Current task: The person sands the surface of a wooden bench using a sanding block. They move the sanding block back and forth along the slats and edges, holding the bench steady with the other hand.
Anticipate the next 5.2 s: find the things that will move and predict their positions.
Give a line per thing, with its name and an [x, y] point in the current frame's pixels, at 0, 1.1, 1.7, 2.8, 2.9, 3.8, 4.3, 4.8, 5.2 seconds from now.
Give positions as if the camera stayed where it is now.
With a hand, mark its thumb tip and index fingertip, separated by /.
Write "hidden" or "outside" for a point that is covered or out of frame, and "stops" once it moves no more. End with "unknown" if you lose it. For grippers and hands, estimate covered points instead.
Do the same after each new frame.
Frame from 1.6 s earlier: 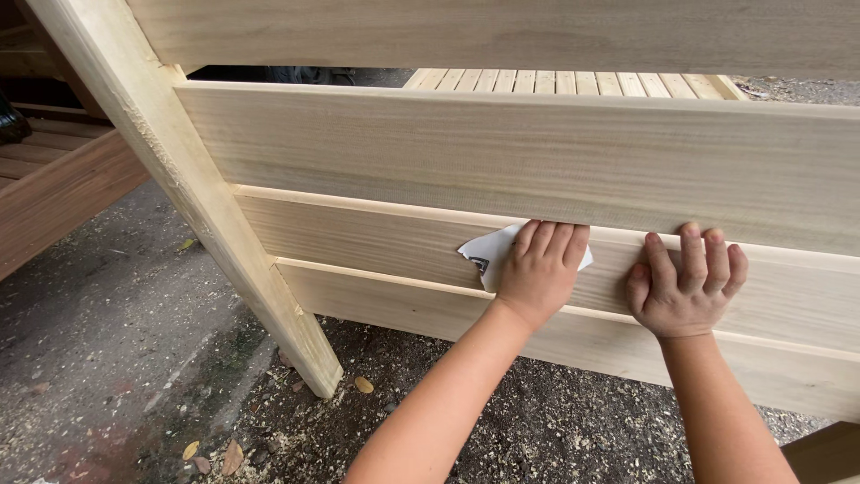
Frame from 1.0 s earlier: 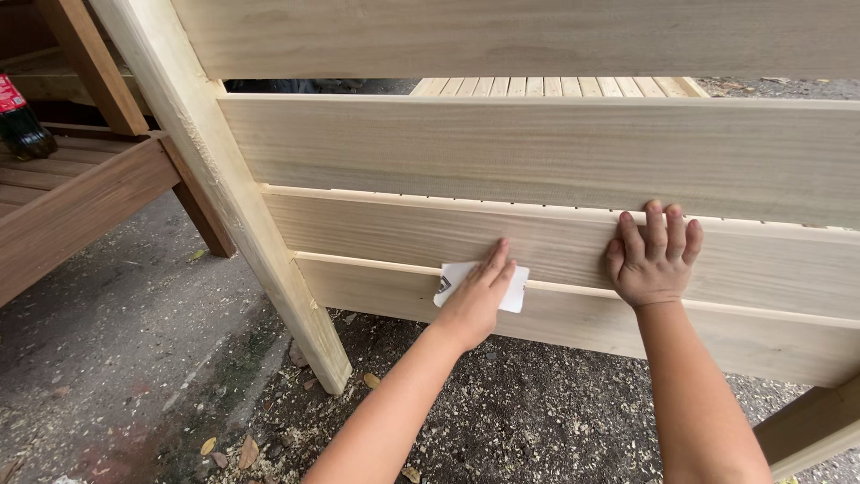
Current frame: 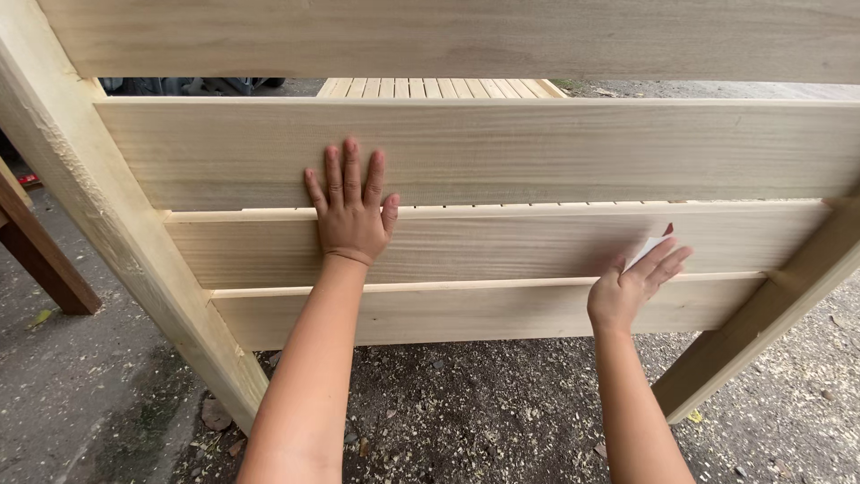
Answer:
sandpaper sheet with orange grit and white printed back: [648, 251] [486, 271] [565, 265] [502, 243] [501, 244] [511, 254] [585, 247] [532, 255] [496, 257]
left hand: [395, 191]/[378, 146] [379, 213]/[369, 173] [382, 212]/[371, 173] [379, 215]/[370, 176] [380, 215]/[369, 176] [382, 214]/[372, 176] [384, 215]/[374, 177] [381, 218]/[372, 178] [375, 219]/[364, 180]
right hand: [624, 255]/[682, 235] [475, 277]/[510, 253] [552, 265]/[595, 229] [446, 254]/[463, 219] [447, 262]/[478, 220] [503, 265]/[497, 226] [577, 248]/[612, 232] [517, 249]/[554, 226] [472, 245]/[510, 226]

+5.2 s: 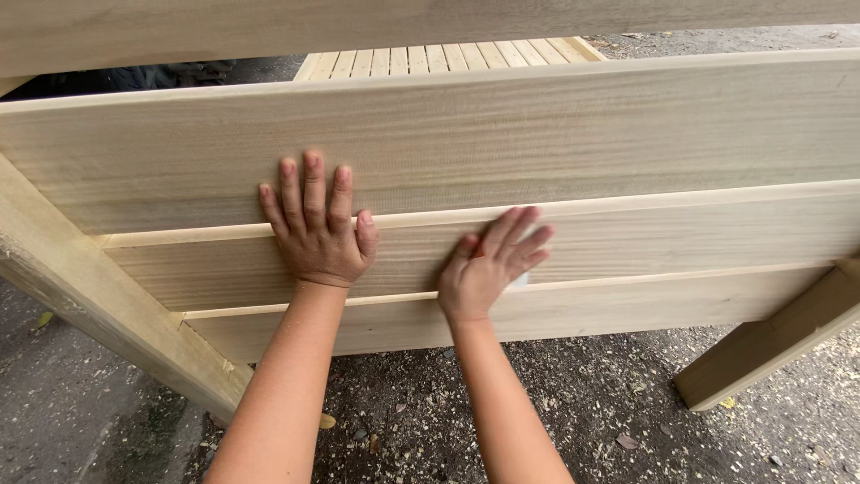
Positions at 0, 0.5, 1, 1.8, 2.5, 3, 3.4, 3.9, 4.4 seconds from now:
sandpaper sheet with orange grit and white printed back: [508, 247] [612, 232] [630, 242] [433, 250] [611, 240] [598, 233] [640, 236] [641, 242] [572, 235]
left hand: [361, 212]/[342, 167] [351, 216]/[322, 168] [385, 208]/[362, 161] [304, 240]/[291, 217] [301, 244]/[289, 209] [295, 247]/[283, 212] stops
right hand: [479, 234]/[524, 211] [592, 230]/[636, 221] [608, 226]/[656, 225] [400, 240]/[432, 209] [577, 230]/[625, 223] [571, 229]/[621, 214] [622, 227]/[669, 212] [614, 233]/[661, 227] [551, 237]/[601, 214]

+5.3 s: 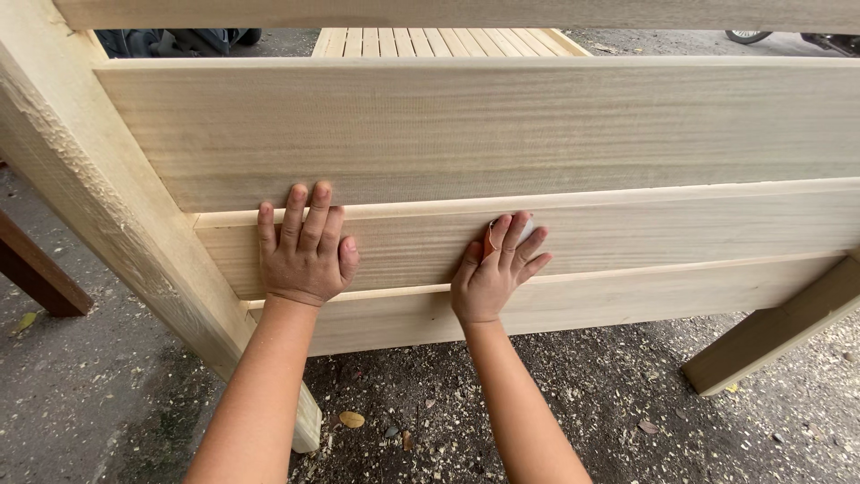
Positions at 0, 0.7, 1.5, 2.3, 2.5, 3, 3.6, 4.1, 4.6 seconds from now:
sandpaper sheet with orange grit and white printed back: [504, 235] [651, 215] [537, 240] [531, 213] [579, 217] [628, 219] [578, 219] [545, 219] [501, 267]
left hand: [347, 236]/[337, 200] [348, 237]/[340, 198] [351, 234]/[343, 196] [359, 230]/[352, 190] [361, 230]/[354, 188] [359, 229]/[351, 188] [357, 231]/[350, 190] [355, 234]/[347, 195] [355, 235]/[346, 198]
right hand: [482, 243]/[511, 215] [624, 217]/[664, 209] [506, 250]/[495, 207] [525, 226]/[516, 185] [566, 219]/[562, 182] [610, 219]/[615, 177] [564, 261]/[600, 201] [520, 237]/[562, 200] [492, 248]/[536, 220]

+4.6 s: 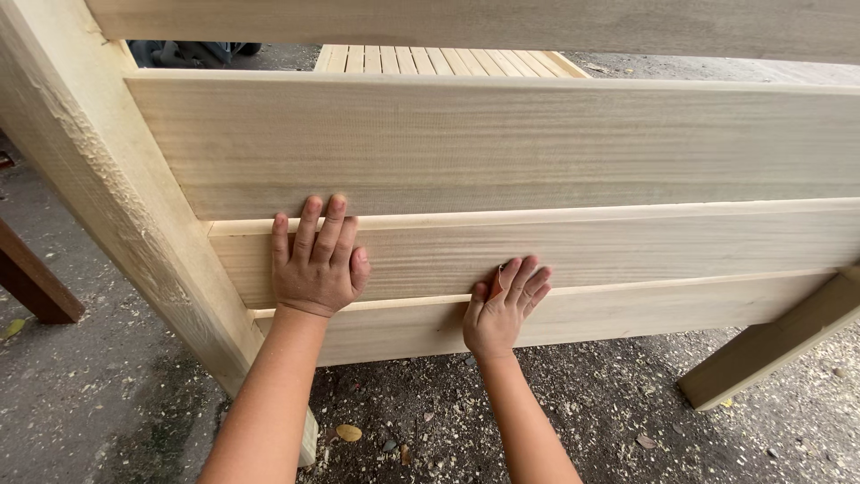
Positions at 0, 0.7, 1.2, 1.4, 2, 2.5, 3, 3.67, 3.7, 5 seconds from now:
sandpaper sheet with orange grit and white printed back: [503, 281] [640, 266] [656, 274] [586, 278] [708, 295] [712, 294] [745, 299] [713, 290] [736, 288] [579, 283]
left hand: [360, 248]/[352, 211] [359, 249]/[351, 211] [352, 252]/[343, 216] [343, 254]/[333, 222] [519, 272]/[527, 234] [507, 274]/[512, 235] [508, 278]/[517, 238] [512, 275]/[522, 234] [512, 274]/[522, 234] [387, 265]/[379, 229]
right hand: [494, 262]/[537, 236] [632, 248]/[653, 262] [648, 259]/[667, 270] [581, 257]/[625, 275] [709, 286]/[707, 291] [719, 278]/[727, 296] [745, 273]/[717, 266] [693, 279]/[730, 290] [717, 278]/[751, 289] [566, 272]/[594, 279]

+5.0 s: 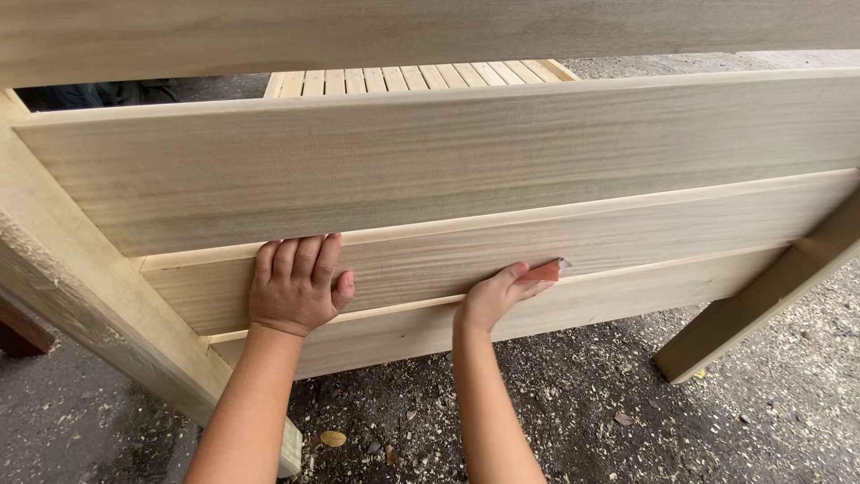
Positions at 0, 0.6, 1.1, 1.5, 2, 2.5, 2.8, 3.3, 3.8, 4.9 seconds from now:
sandpaper sheet with orange grit and white printed back: [542, 272] [528, 279] [530, 273] [596, 258] [616, 255] [629, 261] [599, 266] [590, 223] [538, 238] [456, 241]
right hand: [527, 263]/[558, 266] [522, 262]/[552, 268] [517, 255]/[553, 258] [588, 243]/[616, 261] [612, 247]/[627, 265] [619, 253]/[640, 259] [594, 258]/[614, 262] [577, 222]/[613, 199] [528, 239]/[555, 207] [440, 257]/[411, 238]

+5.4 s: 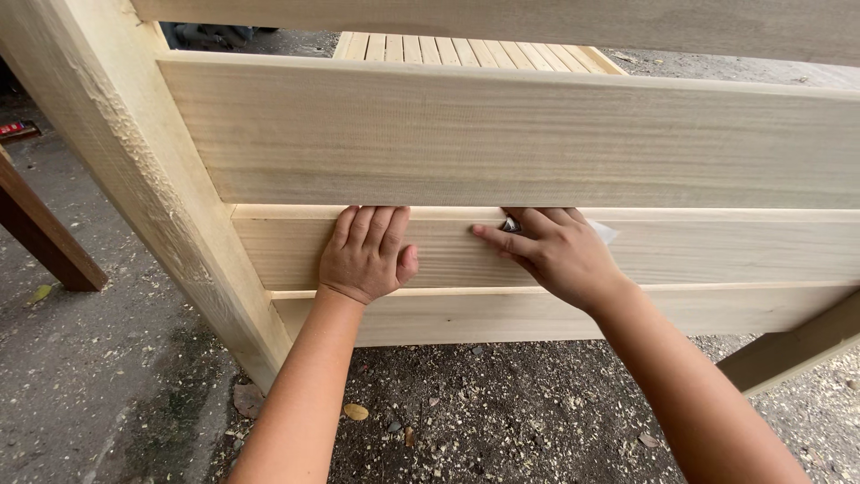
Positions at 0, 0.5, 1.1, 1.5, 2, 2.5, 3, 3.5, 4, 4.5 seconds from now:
sandpaper sheet with orange grit and white printed back: [558, 230] [421, 231] [446, 226] [529, 224] [464, 221] [562, 232] stops
left hand: [412, 245]/[404, 205] [411, 238]/[393, 197] [377, 225]/[374, 193] [379, 218]/[370, 190] [375, 221]/[368, 185] [382, 231]/[377, 193] [427, 266]/[426, 235] [491, 242]/[490, 254] [498, 241]/[486, 247] [406, 402]/[402, 383]
right hand: [504, 252]/[477, 220] [450, 245]/[423, 208] [436, 241]/[399, 211] [544, 230]/[540, 192] [469, 228]/[445, 203] [418, 229]/[413, 199] [463, 254]/[436, 215] [481, 244]/[449, 228] [539, 260]/[534, 234] [423, 404]/[416, 383]

